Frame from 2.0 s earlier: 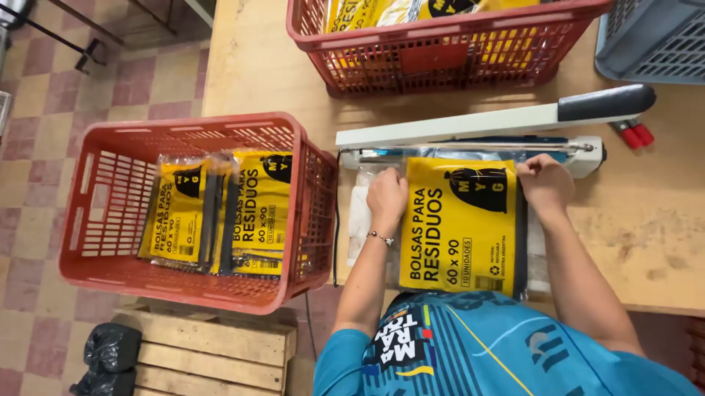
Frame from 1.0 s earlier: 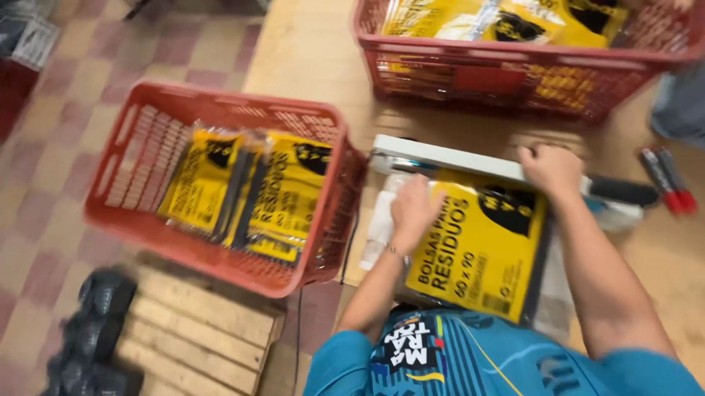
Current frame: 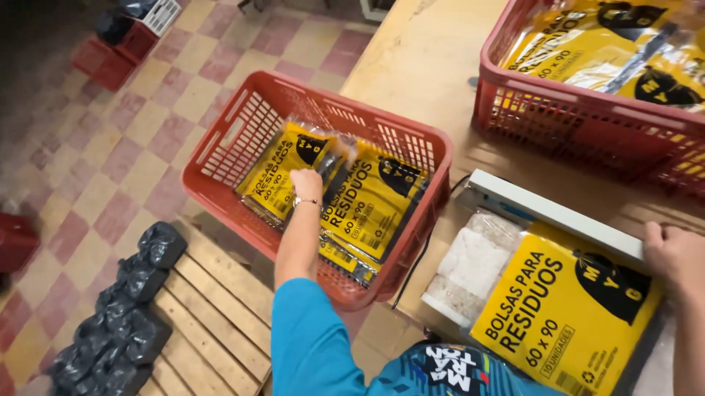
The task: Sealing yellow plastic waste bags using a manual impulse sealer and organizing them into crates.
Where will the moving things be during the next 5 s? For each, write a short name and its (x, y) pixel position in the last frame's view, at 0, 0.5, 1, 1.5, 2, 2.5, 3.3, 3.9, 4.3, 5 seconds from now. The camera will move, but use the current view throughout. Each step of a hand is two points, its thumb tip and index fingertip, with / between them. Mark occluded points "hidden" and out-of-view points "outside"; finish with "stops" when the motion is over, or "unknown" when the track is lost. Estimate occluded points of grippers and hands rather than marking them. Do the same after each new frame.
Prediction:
impulse sealer lever arm with black handle: (622, 244) (669, 232) (669, 232) (669, 232) (669, 232) (669, 232) (669, 232) (669, 232) (669, 232) (625, 248)
yellow pack of waste bags: (567, 308) (567, 308) (563, 303) (530, 289) (661, 43) hidden hidden hidden hidden hidden
yellow pack of waste bags: (369, 200) (380, 209) (371, 202) (372, 201) (373, 190) (532, 218) (582, 341) (574, 320) (581, 323) (574, 320)
left hand: (312, 181)/(313, 189) (394, 197)/(379, 191) (367, 185)/(353, 188) (372, 187)/(359, 180) (362, 172)/(352, 159) (467, 250)/(468, 225) (532, 262)/(526, 260) (524, 232)/(516, 236) (524, 230)/(514, 233) (527, 233)/(516, 238)
right hand: (653, 222)/(655, 249) (643, 279)/(658, 289) (593, 317)/(661, 327) (568, 298)/(589, 291) outside (621, 287)/(646, 214) (671, 311)/(679, 314) (673, 290)/(676, 295) (695, 277)/(696, 292) (661, 238)/(668, 245)

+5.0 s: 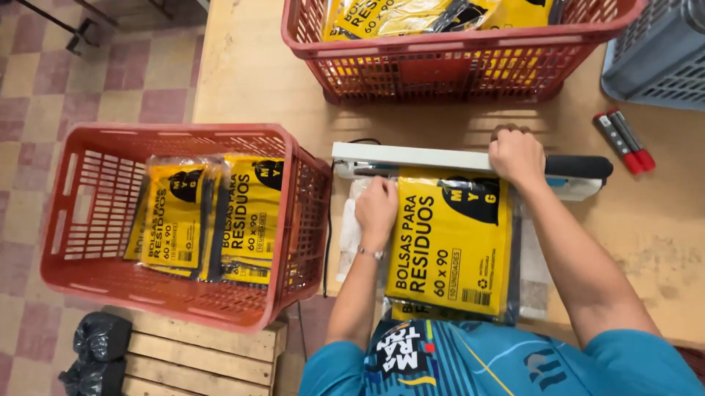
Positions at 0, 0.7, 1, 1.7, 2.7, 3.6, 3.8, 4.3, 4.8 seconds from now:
impulse sealer lever arm with black handle: (474, 161) (472, 162) (473, 165) (493, 144) (493, 144) (493, 144) (493, 144) (489, 150) (459, 163)
yellow pack of waste bags: (452, 242) (460, 242) (463, 249) (462, 247) (477, 9) hidden hidden hidden hidden
yellow pack of waste bags: (441, 310) (441, 310) (441, 310) (441, 310) (458, 250) (443, 241) (446, 234) stops
left hand: (392, 183)/(388, 191) (402, 210)/(397, 215) (427, 224)/(401, 222) (417, 237)/(411, 233) (395, 232)/(379, 222) (388, 194)/(381, 197) (386, 189)/(381, 192) (386, 188)/(380, 194) (377, 255)/(374, 247)
right hand: (493, 142)/(503, 145) (496, 144)/(499, 147) (494, 143)/(498, 145) (515, 200)/(517, 194) outside (504, 190)/(513, 191) (512, 171)/(522, 173) (453, 127)/(473, 126) (475, 141)/(487, 149)

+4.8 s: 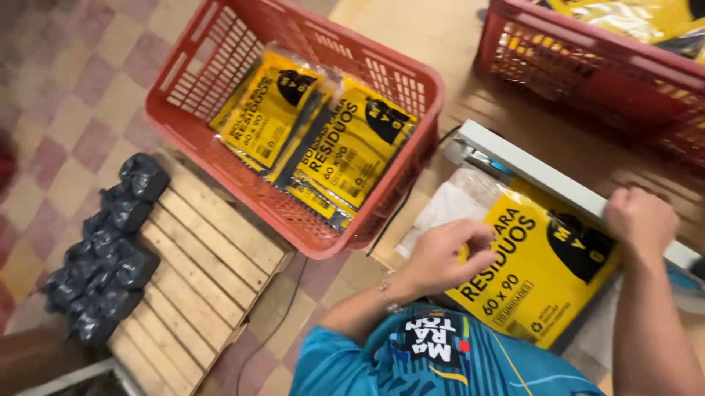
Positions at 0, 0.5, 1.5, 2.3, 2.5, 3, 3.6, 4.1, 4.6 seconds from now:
impulse sealer lever arm with black handle: (595, 205) (591, 199) outside outside outside outside outside outside (697, 235)
yellow pack of waste bags: (538, 270) (538, 270) (527, 260) (474, 231) (592, 85) (655, 11) hidden hidden hidden
yellow pack of waste bags: (355, 143) (355, 143) (355, 143) (353, 152) (355, 156) (366, 76) (533, 288) (527, 268) (526, 269)
yellow pack of waste bags: (268, 110) (268, 100) (271, 107) (283, 120) stops
left hand: (492, 255)/(491, 245) (285, 133)/(287, 135) (332, 122)/(311, 128) (345, 126)/(341, 120) (357, 127)/(348, 86) (327, 133)/(318, 159) (512, 231)/(500, 229) (507, 193)/(493, 196) (505, 190)/(489, 193)
right hand: (625, 191)/(626, 205) (619, 184)/(619, 200) (565, 271)/(615, 290) (524, 236)/(535, 246) (695, 97)/outside (571, 168)/(582, 139) (602, 278)/(613, 275) (650, 239)/(650, 255) (646, 174)/(666, 198)

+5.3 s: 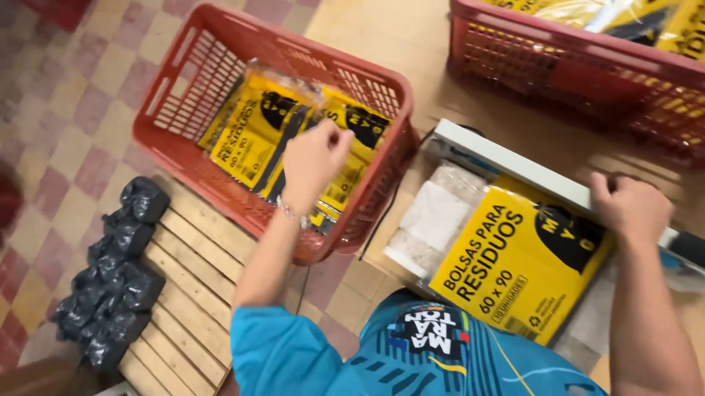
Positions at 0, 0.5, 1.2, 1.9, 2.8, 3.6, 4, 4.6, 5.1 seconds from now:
impulse sealer lever arm with black handle: (578, 195) (574, 189) (581, 190) (639, 192) stops
yellow pack of waste bags: (523, 264) (523, 264) (523, 264) (520, 257) (529, 186) hidden hidden hidden hidden
yellow pack of waste bags: (259, 130) (254, 124) (297, 148) (325, 160) (317, 163) (522, 271) (558, 328) (520, 284) (524, 266)
left hand: (348, 134)/(336, 147) (286, 147)/(288, 150) (334, 143)/(300, 126) (317, 133)/(309, 135) (322, 143)/(311, 136) (482, 226)/(474, 190) (528, 306)/(544, 287) (483, 218)/(473, 207) (487, 185)/(483, 186)
right hand: (598, 174)/(611, 196) (599, 170)/(611, 196) (604, 172)/(613, 194) (540, 264)/(608, 277) (591, 213)/(616, 229) (565, 258)/(588, 224) (605, 321)/(608, 304) (606, 252)/(606, 254) (611, 233)/(612, 238)

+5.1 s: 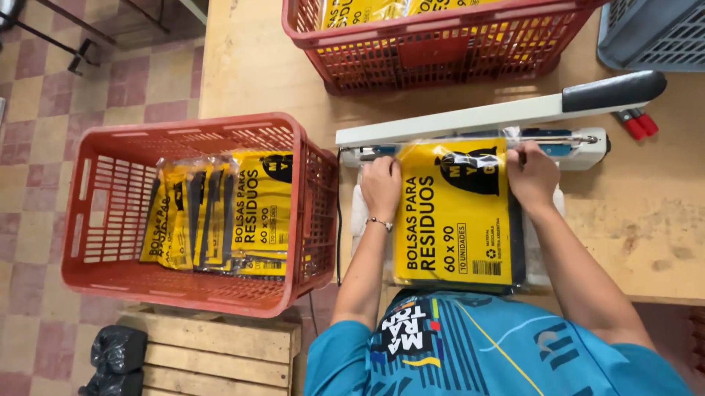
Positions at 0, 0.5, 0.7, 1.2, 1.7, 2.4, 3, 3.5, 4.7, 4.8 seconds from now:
impulse sealer lever arm with black handle: (500, 116) (500, 116) (500, 116) (488, 124) (476, 139) (479, 141) (478, 136) (495, 113) stops
yellow pack of waste bags: (455, 212) (457, 217) (455, 214) (455, 214) (455, 217) (461, 217) (461, 216) (454, 212) (386, 7) (386, 7)
yellow pack of waste bags: (445, 286) (445, 286) (445, 286) (445, 286) (445, 286) (445, 286) (445, 286) hidden (446, 218) (448, 219)
left hand: (397, 165)/(395, 167) (400, 161)/(396, 170) (396, 155)/(392, 168) (394, 154)/(391, 165) (407, 181)/(398, 193) (429, 203)/(407, 209) (438, 218)/(409, 211) (422, 226)/(412, 233) (389, 183)/(376, 184) (383, 180)/(381, 185)
right hand: (506, 152)/(511, 156) (508, 152)/(518, 161) (512, 150)/(525, 160) (480, 104)/(498, 108) (488, 119)/(498, 125) (491, 120)/(497, 125) (493, 115)/(493, 116) (504, 188)/(513, 172) (508, 167)/(518, 175) (504, 165)/(514, 174)

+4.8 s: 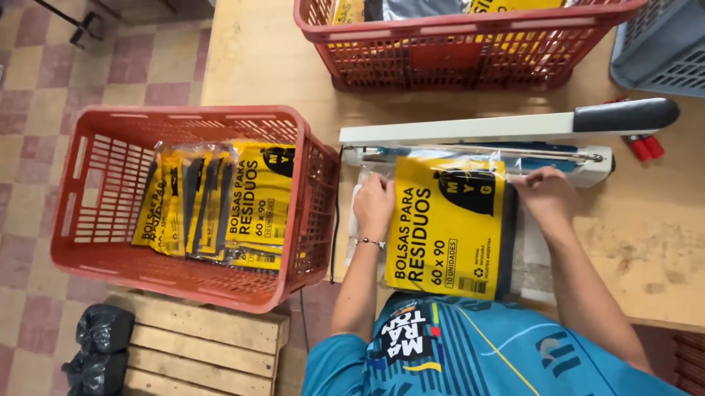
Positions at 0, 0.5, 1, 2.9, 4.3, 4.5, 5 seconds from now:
impulse sealer lever arm with black handle: (509, 125) (509, 125) (475, 144) (470, 124) (554, 173) stops
yellow pack of waste bags: (449, 227) (454, 219) (452, 212) (452, 212) (438, 154) (466, 20) (522, 1)
yellow pack of waste bags: (261, 195) (261, 195) (261, 195) (278, 177) (149, 260) (236, 262) (450, 211)
left hand: (388, 183)/(385, 187) (396, 175)/(389, 177) (385, 225)/(376, 221) (256, 198)/(247, 206) (153, 338)/(120, 308) (234, 340)/(221, 312) (428, 255)/(422, 235)
right hand: (512, 178)/(521, 188) (494, 164)/(504, 166) (472, 119)/(495, 132) (484, 106)/(478, 103) (481, 130)/(498, 138) (573, 20)/(599, 6) (506, 173)/(487, 167)

